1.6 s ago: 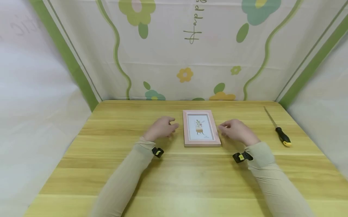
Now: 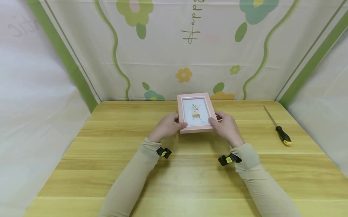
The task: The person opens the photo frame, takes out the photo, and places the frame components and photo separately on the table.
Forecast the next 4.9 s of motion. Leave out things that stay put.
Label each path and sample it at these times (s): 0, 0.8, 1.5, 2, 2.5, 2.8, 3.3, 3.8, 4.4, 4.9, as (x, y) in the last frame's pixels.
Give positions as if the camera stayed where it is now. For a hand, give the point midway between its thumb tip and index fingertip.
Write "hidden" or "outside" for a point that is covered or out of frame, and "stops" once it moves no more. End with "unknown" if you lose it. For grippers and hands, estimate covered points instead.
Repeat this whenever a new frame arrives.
pink photo frame: (196, 112) (199, 108) (200, 101) (195, 101) (192, 106) (188, 110) (186, 108) (190, 116) (194, 121) (193, 125)
left hand: (187, 124) (188, 122) (186, 110) (179, 98) (180, 99) (181, 102) (173, 102) (173, 101) (179, 108) (178, 114)
right hand: (212, 115) (215, 108) (216, 102) (208, 109) (197, 114) (192, 120) (182, 126) (217, 106) (211, 115) (209, 120)

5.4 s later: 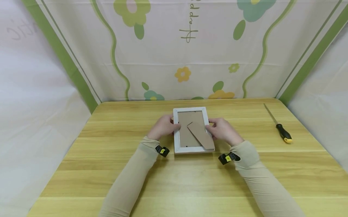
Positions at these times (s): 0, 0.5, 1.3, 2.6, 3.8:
pink photo frame: (192, 130) (193, 133) (193, 136) stops
left hand: (180, 125) (180, 131) (180, 133) stops
right hand: (206, 125) (204, 132) (204, 133) (205, 136) (206, 132)

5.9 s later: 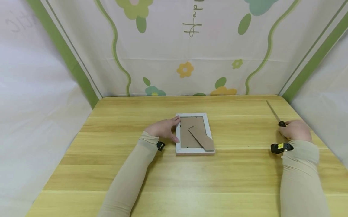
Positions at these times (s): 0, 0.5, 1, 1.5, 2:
black and yellow screwdriver: (281, 123) (280, 123) (276, 106) (261, 98) hidden
right hand: (286, 126) (285, 127) (279, 107) (264, 101) unknown

